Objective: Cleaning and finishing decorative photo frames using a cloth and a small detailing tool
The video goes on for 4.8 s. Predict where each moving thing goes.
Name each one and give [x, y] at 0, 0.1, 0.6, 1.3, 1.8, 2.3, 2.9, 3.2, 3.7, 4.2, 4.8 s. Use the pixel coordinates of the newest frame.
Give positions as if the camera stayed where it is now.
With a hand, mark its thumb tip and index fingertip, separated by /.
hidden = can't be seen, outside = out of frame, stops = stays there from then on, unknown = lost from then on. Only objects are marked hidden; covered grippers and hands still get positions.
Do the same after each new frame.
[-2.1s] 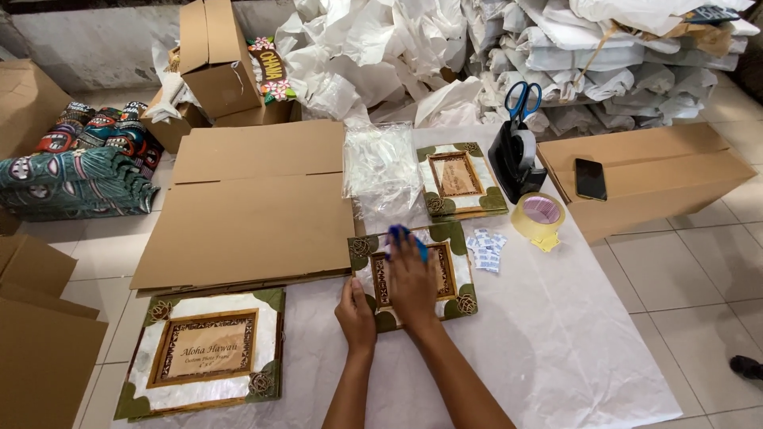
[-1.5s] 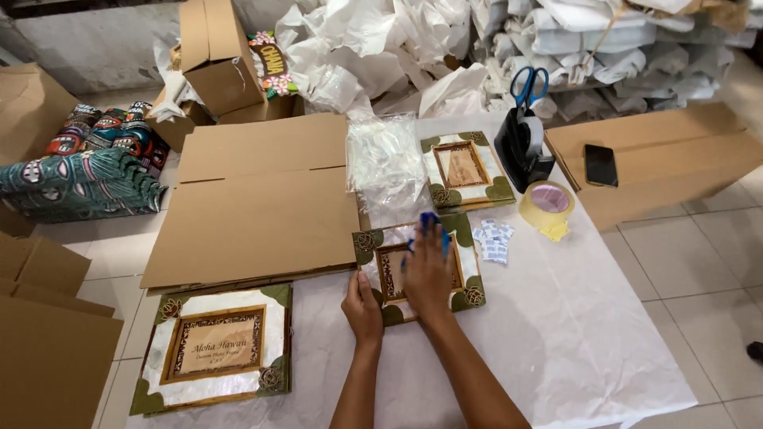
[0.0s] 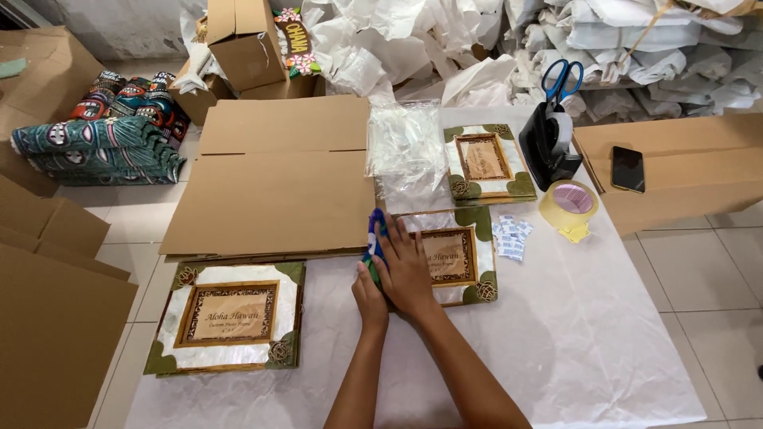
blue multicolored cloth: [377, 242] [374, 248] [402, 291] [407, 293] [443, 289] [451, 278] [467, 271] [460, 274] [426, 276] [467, 272] [448, 273]
left hand: [358, 263]/[389, 268] [358, 262]/[389, 269] [362, 263]/[383, 254] [363, 262]/[383, 255] [362, 261]/[377, 251] [364, 265]/[383, 267] [369, 262]/[385, 277] stops
right hand: [374, 256]/[374, 226] [375, 267]/[371, 238] [408, 309]/[401, 283] [409, 306]/[399, 288] [452, 298]/[442, 279] [426, 292]/[436, 264] [447, 286]/[460, 261] [432, 287]/[450, 263] [411, 300]/[410, 272] [449, 293]/[461, 267] [425, 295]/[435, 267]

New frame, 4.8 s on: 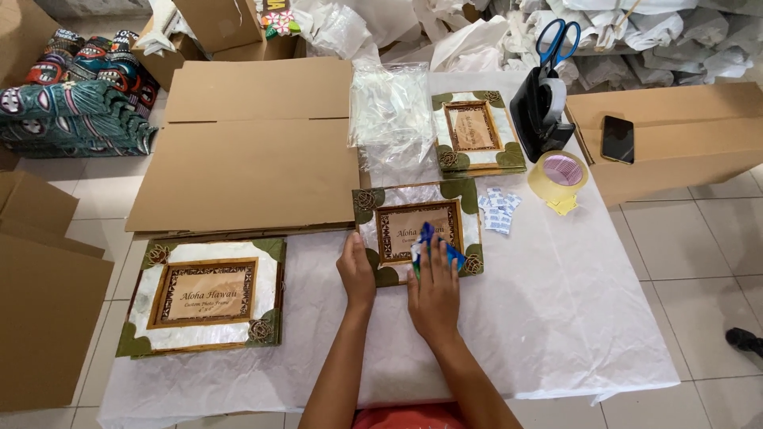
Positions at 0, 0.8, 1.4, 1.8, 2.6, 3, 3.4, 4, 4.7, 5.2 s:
blue multicolored cloth: [434, 248] [457, 238] [416, 249] [399, 258] [418, 249] [398, 259] [408, 251] [412, 251] [397, 257] [427, 243]
left hand: [353, 237]/[369, 251] [354, 239]/[370, 246] [353, 237]/[369, 254] [352, 238]/[370, 249] [349, 236]/[363, 226] [349, 238]/[363, 229] [347, 238]/[360, 229] [349, 239]/[362, 228] [351, 237]/[368, 255] [358, 242]/[367, 230]
right hand: [410, 270]/[421, 242] [443, 261]/[456, 235] [399, 278]/[398, 249] [390, 288]/[376, 264] [395, 276]/[398, 245] [380, 286]/[378, 256] [390, 276]/[392, 246] [395, 268]/[401, 241] [385, 282]/[381, 254] [408, 262]/[416, 232]

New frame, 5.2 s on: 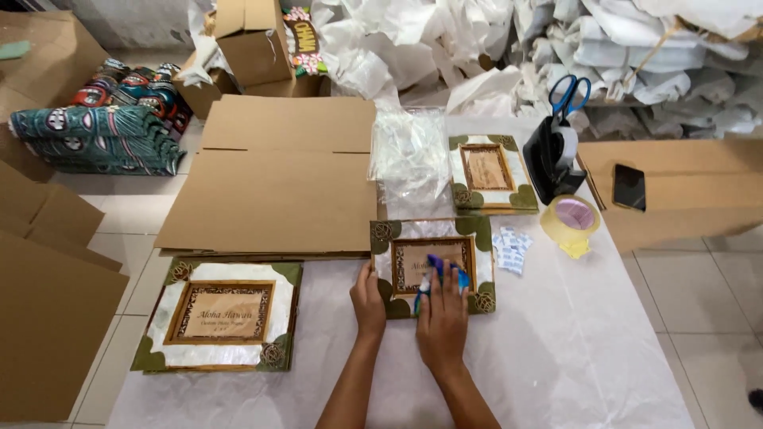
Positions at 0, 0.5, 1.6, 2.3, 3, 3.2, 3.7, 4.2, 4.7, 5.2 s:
blue multicolored cloth: [441, 276] [397, 235] [487, 236] [449, 240] [429, 274] [403, 272] [420, 239] [468, 257] [481, 275] [477, 271]
left hand: [373, 271]/[383, 260] [364, 265]/[385, 273] [364, 271]/[381, 273] [377, 263]/[385, 267] [372, 267]/[382, 273] [370, 269]/[384, 262] [366, 270]/[383, 263] [363, 269]/[380, 262] [371, 267]/[386, 277] [365, 282]/[374, 303]
right hand: [422, 294]/[431, 265] [375, 258]/[378, 228] [459, 245]/[479, 224] [417, 250]/[427, 223] [404, 290]/[409, 261] [384, 292]/[379, 265] [393, 257]/[400, 228] [441, 265]/[458, 245] [472, 270]/[499, 257] [470, 269]/[496, 258]

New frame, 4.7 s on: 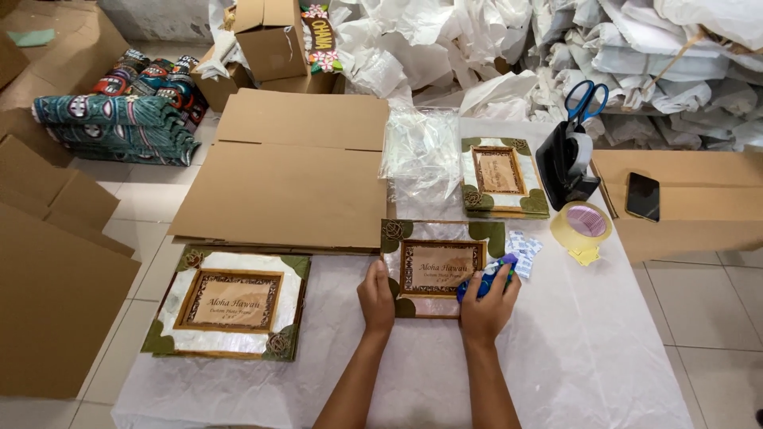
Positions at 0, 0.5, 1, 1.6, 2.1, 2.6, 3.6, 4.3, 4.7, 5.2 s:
blue multicolored cloth: [488, 278] [484, 274] [484, 275] [474, 266] [450, 274] [477, 284] [484, 260] [438, 237] [440, 234] [420, 237]
left hand: [378, 266]/[392, 276] [372, 280]/[380, 301] [371, 263]/[374, 252] [374, 262]/[376, 252] [378, 263]/[376, 252] stops
right hand: [479, 273]/[506, 261] [477, 272]/[504, 262] [477, 272]/[502, 262] [462, 274]/[479, 253] [453, 285]/[450, 265] [475, 304]/[485, 273] [471, 275]/[487, 248] [427, 249]/[441, 224] [423, 246]/[436, 219] [410, 252]/[419, 224]

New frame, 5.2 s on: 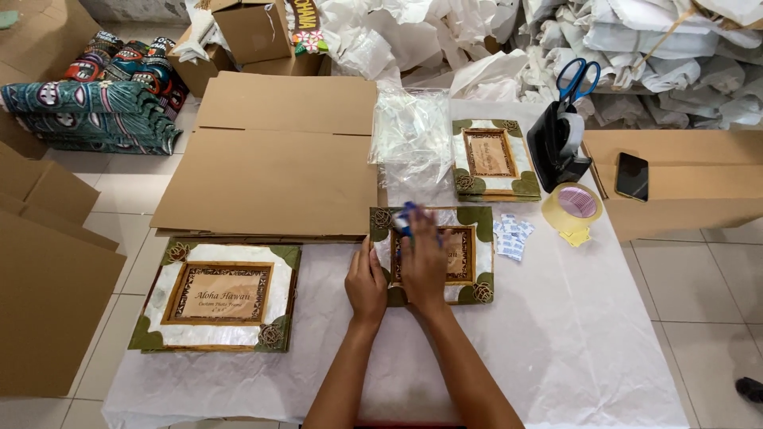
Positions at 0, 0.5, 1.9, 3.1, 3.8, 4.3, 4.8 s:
blue multicolored cloth: [411, 222] [400, 236] [397, 272] [407, 285] [429, 283] [417, 282] [440, 278]
left hand: [372, 251]/[369, 235] [372, 252]/[369, 235] [359, 263]/[370, 239] [365, 252]/[369, 240] [373, 251]/[372, 240] stops
right hand: [402, 238]/[410, 209] [383, 251]/[388, 221] [382, 302]/[373, 276] [385, 311]/[381, 282] [407, 299]/[409, 271] [393, 302]/[394, 274] [426, 290]/[430, 268]

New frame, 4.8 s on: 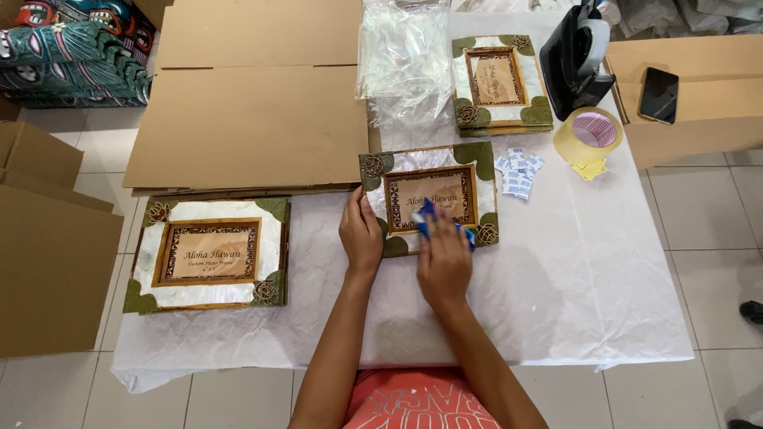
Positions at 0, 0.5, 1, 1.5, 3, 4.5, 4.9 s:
blue multicolored cloth: [439, 223] [440, 217] [470, 219] [429, 214] [415, 220] [450, 218] [421, 219]
right hand: [425, 237]/[428, 213] [430, 232]/[442, 212] [465, 231]/[480, 209] [417, 236]/[422, 207] [408, 245]/[397, 218] [417, 235]/[442, 204] [394, 249]/[404, 213]

